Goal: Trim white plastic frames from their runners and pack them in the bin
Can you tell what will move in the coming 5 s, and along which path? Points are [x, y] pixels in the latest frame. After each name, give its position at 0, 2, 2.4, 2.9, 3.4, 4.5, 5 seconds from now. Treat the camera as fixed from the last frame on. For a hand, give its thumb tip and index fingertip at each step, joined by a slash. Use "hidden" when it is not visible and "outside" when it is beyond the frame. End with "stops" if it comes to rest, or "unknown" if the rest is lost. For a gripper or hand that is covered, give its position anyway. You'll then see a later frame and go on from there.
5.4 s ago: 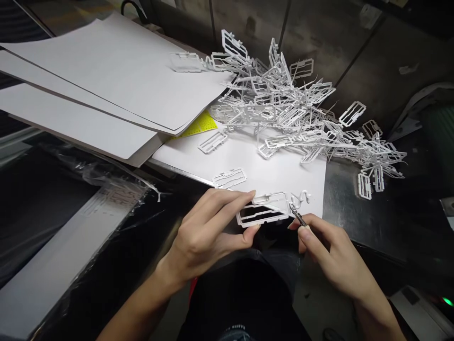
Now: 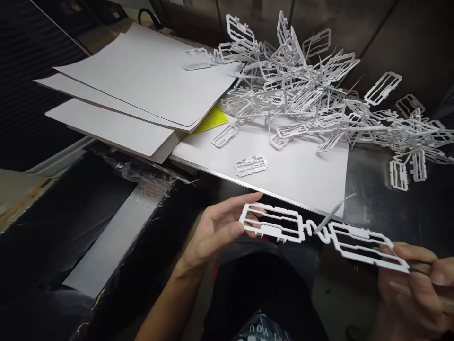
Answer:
side cutters with beige handles: hidden hidden [421, 209] [438, 198] [330, 226] [322, 214] [344, 197]
white plastic frame: [272, 223] [280, 216] [281, 214] [276, 207] [281, 211] [288, 206] [270, 184]
white plastic frame: hidden hidden [358, 221] [315, 161] [357, 178] [354, 182] [309, 162]
curly white plastic runner: [319, 228] [319, 227] [316, 216] [298, 180] [317, 194] [319, 194] [304, 184]
left hand: [244, 224]/[259, 196] [270, 229]/[268, 198] [276, 227]/[277, 202] [269, 213]/[277, 216] [273, 202]/[281, 219] [293, 222]/[292, 192] [274, 191]/[271, 168]

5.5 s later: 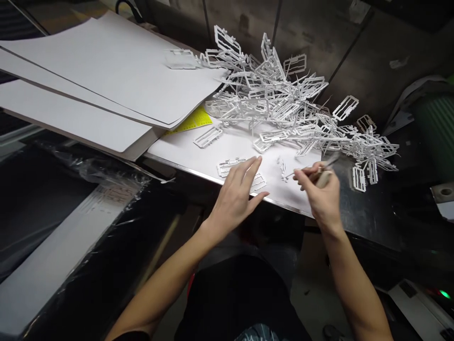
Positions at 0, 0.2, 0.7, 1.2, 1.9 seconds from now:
side cutters with beige handles: [322, 171] [345, 172] [314, 197] [308, 195] [305, 195]
white plastic frame: [282, 166] [290, 180] [281, 181] [283, 188] [281, 188]
curly white plastic runner: [287, 177] [313, 179] [306, 171] [309, 180] [306, 180]
left hand: [268, 190]/[266, 160] [285, 192]/[287, 163] [278, 190]/[283, 168] [278, 195]/[287, 175] [276, 196]/[286, 176]
right hand: [296, 170]/[310, 173] [320, 171]/[330, 174] [309, 201]/[305, 201] [304, 202]/[298, 205] [298, 199]/[301, 215]

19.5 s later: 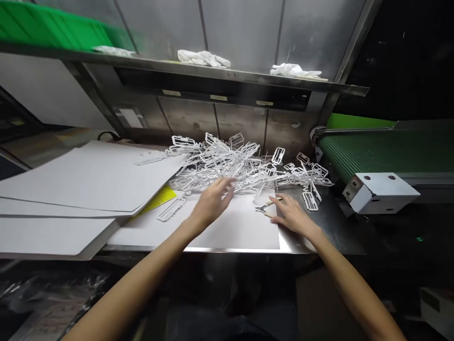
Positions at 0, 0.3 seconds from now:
right hand: [272, 220]/[269, 200] [276, 225]/[273, 211]

